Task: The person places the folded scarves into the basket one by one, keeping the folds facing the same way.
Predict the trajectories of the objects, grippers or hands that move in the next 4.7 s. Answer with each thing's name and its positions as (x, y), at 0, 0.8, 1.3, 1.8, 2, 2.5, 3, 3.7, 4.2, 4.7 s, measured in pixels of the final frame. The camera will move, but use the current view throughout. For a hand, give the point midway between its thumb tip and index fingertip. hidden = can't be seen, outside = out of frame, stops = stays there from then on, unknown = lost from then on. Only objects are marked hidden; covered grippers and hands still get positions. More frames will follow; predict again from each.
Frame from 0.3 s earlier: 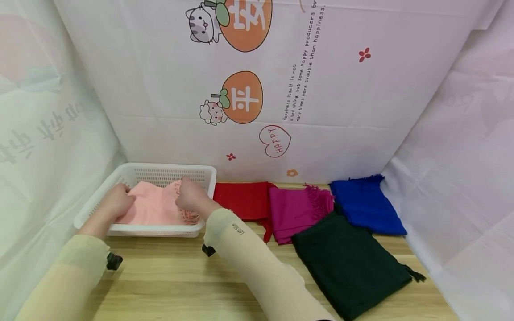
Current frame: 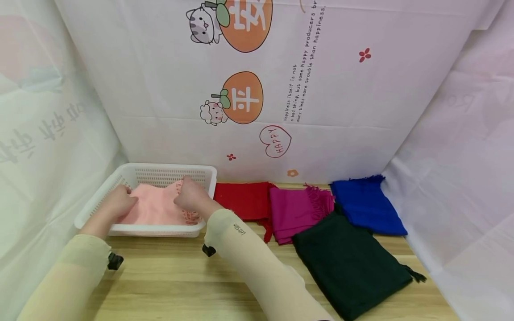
left hand: (136, 194) (138, 196) (139, 196) (139, 191) (139, 189) (146, 187) (159, 191) (178, 194) (187, 197) (197, 204)
right hand: (185, 190) (184, 191) (188, 189) (191, 187) (191, 188) (194, 190) (198, 194) (203, 199) (213, 204) (224, 208)

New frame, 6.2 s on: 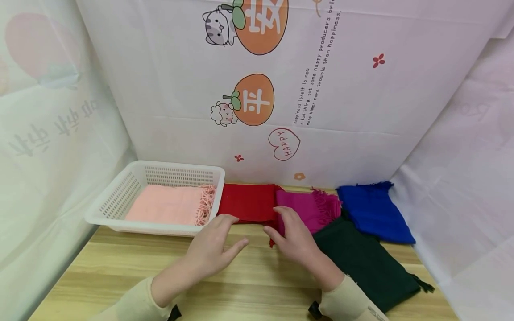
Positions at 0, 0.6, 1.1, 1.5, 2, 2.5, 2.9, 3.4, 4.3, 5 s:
left hand: (248, 232) (263, 239) (273, 245) (284, 250) (291, 255) (296, 257) (301, 258) (308, 258) (314, 267) (313, 266)
right hand: (274, 219) (295, 219) (314, 216) (326, 214) (341, 217) (353, 220) (361, 222) (369, 225) (377, 235) (373, 243)

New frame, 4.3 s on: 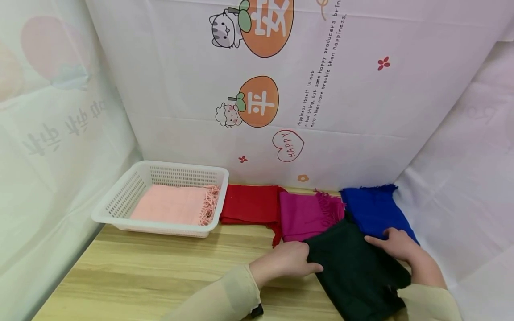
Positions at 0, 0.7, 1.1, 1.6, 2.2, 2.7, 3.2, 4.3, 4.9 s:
dark green scarf: (361, 271) (359, 271) (358, 270) (359, 270) (356, 269) (357, 269) (355, 270) (335, 261) (329, 257)
left hand: (318, 269) (316, 268) (316, 265) (323, 265) (326, 265) (324, 265) (321, 262) (301, 232) (301, 237)
right hand: (381, 237) (376, 246) (375, 245) (373, 244) (369, 243) (367, 243) (366, 242) (358, 239) (351, 237)

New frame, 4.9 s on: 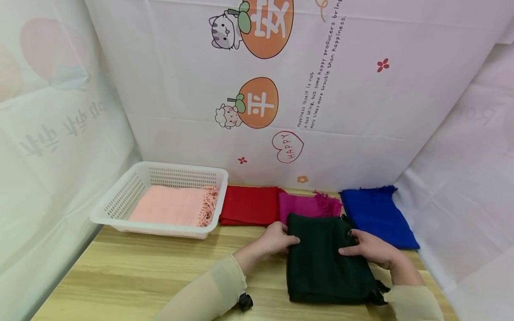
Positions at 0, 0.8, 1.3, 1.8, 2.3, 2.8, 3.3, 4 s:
dark green scarf: (328, 259) (327, 259) (325, 256) (320, 254) (317, 252) (312, 250) (303, 249) (290, 245)
left hand: (300, 238) (302, 241) (299, 236) (295, 233) (292, 230) (288, 230) (282, 228) (270, 220)
right hand: (351, 239) (351, 237) (349, 235) (345, 234) (342, 234) (336, 233) (327, 232) (314, 231)

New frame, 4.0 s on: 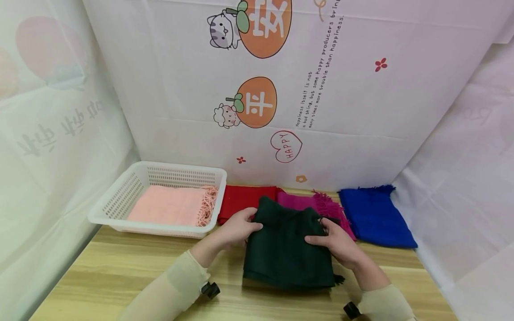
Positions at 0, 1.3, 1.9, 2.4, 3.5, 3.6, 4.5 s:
dark green scarf: (288, 244) (260, 225) (246, 220) (230, 216) (208, 210) (206, 209) (191, 203)
left hand: (268, 219) (242, 197) (227, 192) (213, 188) (189, 186) (188, 185) (175, 181)
right hand: (313, 230) (288, 213) (275, 208) (262, 203) (241, 198) (240, 196) (224, 188)

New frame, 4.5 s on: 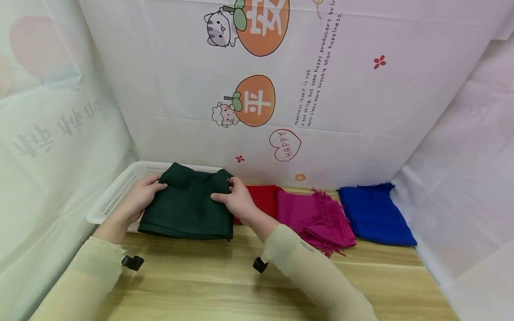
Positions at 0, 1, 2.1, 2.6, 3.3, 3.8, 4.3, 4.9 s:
dark green scarf: (190, 202) (179, 197) (170, 196) (165, 196) (162, 196) (162, 196) (161, 198) (161, 200)
left hand: (173, 181) (164, 177) (154, 178) (148, 178) (144, 178) (141, 178) (142, 182) (143, 185)
right hand: (223, 187) (213, 182) (202, 183) (198, 183) (194, 185) (193, 186) (193, 190) (191, 194)

